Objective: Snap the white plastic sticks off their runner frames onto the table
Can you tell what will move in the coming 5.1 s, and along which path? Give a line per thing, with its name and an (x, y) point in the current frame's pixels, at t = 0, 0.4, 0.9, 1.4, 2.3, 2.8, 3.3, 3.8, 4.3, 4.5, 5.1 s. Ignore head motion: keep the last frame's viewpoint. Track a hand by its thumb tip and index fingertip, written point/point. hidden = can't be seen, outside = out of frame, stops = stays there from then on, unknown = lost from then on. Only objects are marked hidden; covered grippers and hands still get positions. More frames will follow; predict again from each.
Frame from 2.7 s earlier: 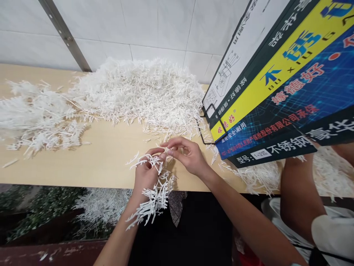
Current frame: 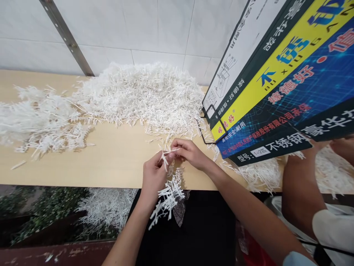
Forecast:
white plastic runner frame: (168, 188) (166, 186) (163, 191) (169, 186) (172, 188) (169, 190) (166, 188) (159, 186) (165, 186) (166, 187) (158, 187)
left hand: (175, 155)/(171, 160) (168, 152)/(163, 167) (167, 152)/(167, 161) (167, 153)/(166, 162) (178, 163)/(170, 151) (161, 152)/(159, 163) (164, 152)/(161, 165) (158, 149)/(153, 160) (161, 149)/(160, 158) (162, 153)/(161, 165) (155, 152)/(152, 158)
right hand: (172, 148)/(174, 151) (174, 148)/(169, 148) (183, 136)/(176, 139) (171, 151)/(168, 149) (171, 154)/(169, 152) (174, 159)/(171, 156) (165, 159)/(165, 159) (178, 155)/(181, 165) (166, 157)/(163, 153) (165, 161)/(167, 163) (178, 144)/(175, 147)

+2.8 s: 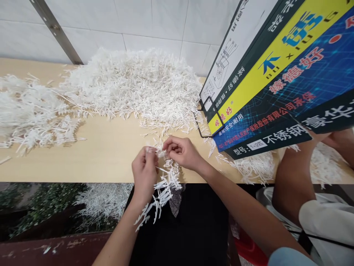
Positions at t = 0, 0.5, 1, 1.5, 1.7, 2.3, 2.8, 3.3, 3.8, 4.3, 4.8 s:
white plastic runner frame: (164, 185) (161, 183) (154, 180) (159, 181) (160, 182) (153, 181) (158, 186) (156, 198) (153, 197) (148, 180) (152, 177)
left hand: (156, 146)/(154, 157) (159, 146)/(156, 160) (153, 143)/(148, 154) (155, 143)/(155, 152) (157, 147)/(155, 159) (149, 147)/(147, 152) (155, 147)/(154, 157) (171, 167)/(159, 182) (169, 163)/(157, 178) (147, 140)/(150, 147) (145, 142)/(148, 145)
right hand: (170, 153)/(166, 150) (160, 154)/(160, 153) (173, 149)/(176, 159) (160, 151)/(158, 147) (160, 155)/(162, 157) (173, 138)/(170, 141) (164, 151)/(164, 158) (147, 137)/(146, 137) (146, 130)/(148, 133) (158, 137)/(151, 138) (160, 180)/(153, 157)

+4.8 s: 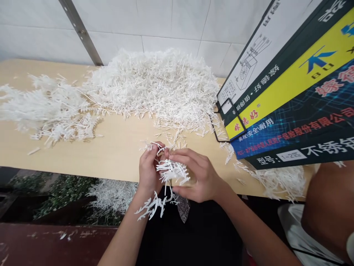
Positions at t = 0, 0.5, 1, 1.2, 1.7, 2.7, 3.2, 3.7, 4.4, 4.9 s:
white plastic runner frame: (167, 180) (172, 182) (179, 184) (186, 181) (181, 193) (173, 197) (175, 199) (172, 196) (171, 198) (174, 199)
left hand: (161, 143)/(162, 145) (161, 173)/(152, 150) (168, 204)/(180, 203) (179, 179)/(187, 176) (184, 164)/(180, 175) (180, 159)/(179, 170) (182, 163)/(185, 170) (179, 160)/(179, 170) (174, 160)/(174, 169) (182, 166)/(182, 175)
right hand: (175, 184)/(168, 159) (192, 167)/(192, 176) (186, 170)/(186, 179) (189, 166)/(188, 177) (187, 163)/(193, 176) (197, 150)/(194, 141) (187, 155)/(190, 166) (194, 151)/(199, 132) (203, 148)/(202, 153) (190, 158)/(186, 159)

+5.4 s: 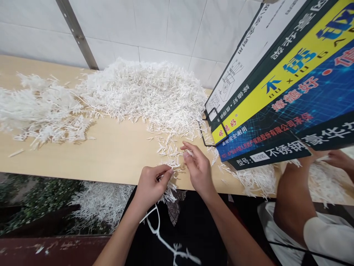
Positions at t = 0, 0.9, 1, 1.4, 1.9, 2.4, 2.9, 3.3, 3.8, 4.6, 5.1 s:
white plastic runner frame: (161, 202) (164, 207) (163, 206) (164, 208) (163, 210) (163, 211) (164, 210) (166, 201) (163, 205) (161, 208) (161, 208)
left hand: (171, 170)/(171, 180) (172, 173)/(174, 178) (172, 172)/(175, 177) (171, 174)/(174, 180) (172, 176)/(166, 189) (173, 174)/(174, 182) (165, 165)/(164, 171) (164, 167)/(166, 171) (164, 165)/(164, 172) stops
right hand: (185, 153)/(182, 146) (190, 147)/(183, 154) (184, 152)/(182, 145) (190, 150)/(188, 158) (192, 149)/(187, 155) (193, 149)/(183, 150) (180, 169)/(176, 173) (195, 150)/(193, 162) (179, 160)/(175, 157) (179, 162)/(175, 161) (186, 152)/(185, 145)

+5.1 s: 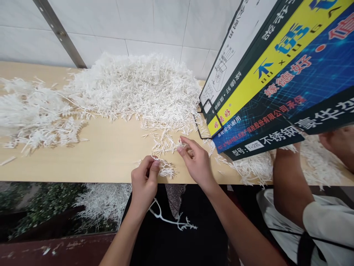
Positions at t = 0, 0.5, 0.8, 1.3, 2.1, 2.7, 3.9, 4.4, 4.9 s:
white plastic runner frame: (158, 203) (161, 203) (162, 204) (167, 203) (164, 204) (167, 197) (162, 207) (163, 212) (124, 237)
left hand: (157, 161)/(157, 168) (160, 163)/(161, 165) (170, 164)/(166, 159) (167, 161)/(169, 167) (163, 159)/(163, 167) (156, 155)/(159, 161) (167, 157)/(166, 167) (157, 154)/(154, 165) (112, 164)/(120, 170)
right hand: (181, 146)/(180, 139) (168, 162)/(170, 169) (172, 160)/(171, 171) (177, 161)/(175, 172) (183, 146)/(180, 144) (179, 157)/(178, 169) (158, 165)/(165, 180) (161, 169)/(162, 184) (166, 155)/(172, 136)

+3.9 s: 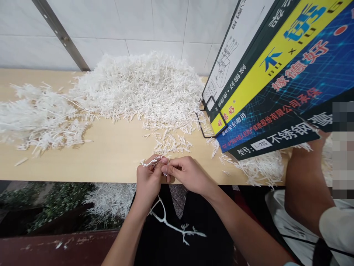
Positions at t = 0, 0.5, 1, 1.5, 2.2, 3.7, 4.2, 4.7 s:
white plastic runner frame: (163, 208) (164, 213) (125, 238) (145, 233) (157, 231) (152, 235) hidden hidden
left hand: (168, 157)/(167, 167) (158, 154)/(155, 166) (113, 165)/(120, 171) (116, 177)/(122, 188) (170, 245)/(167, 211) (150, 216)/(159, 215) (109, 200)/(102, 198) (36, 186)/(38, 182)
right hand: (159, 165)/(167, 181) (163, 169)/(163, 184) (167, 155)/(173, 136) (159, 188)/(160, 192) (154, 225)/(154, 225) (145, 255)/(145, 222) unknown

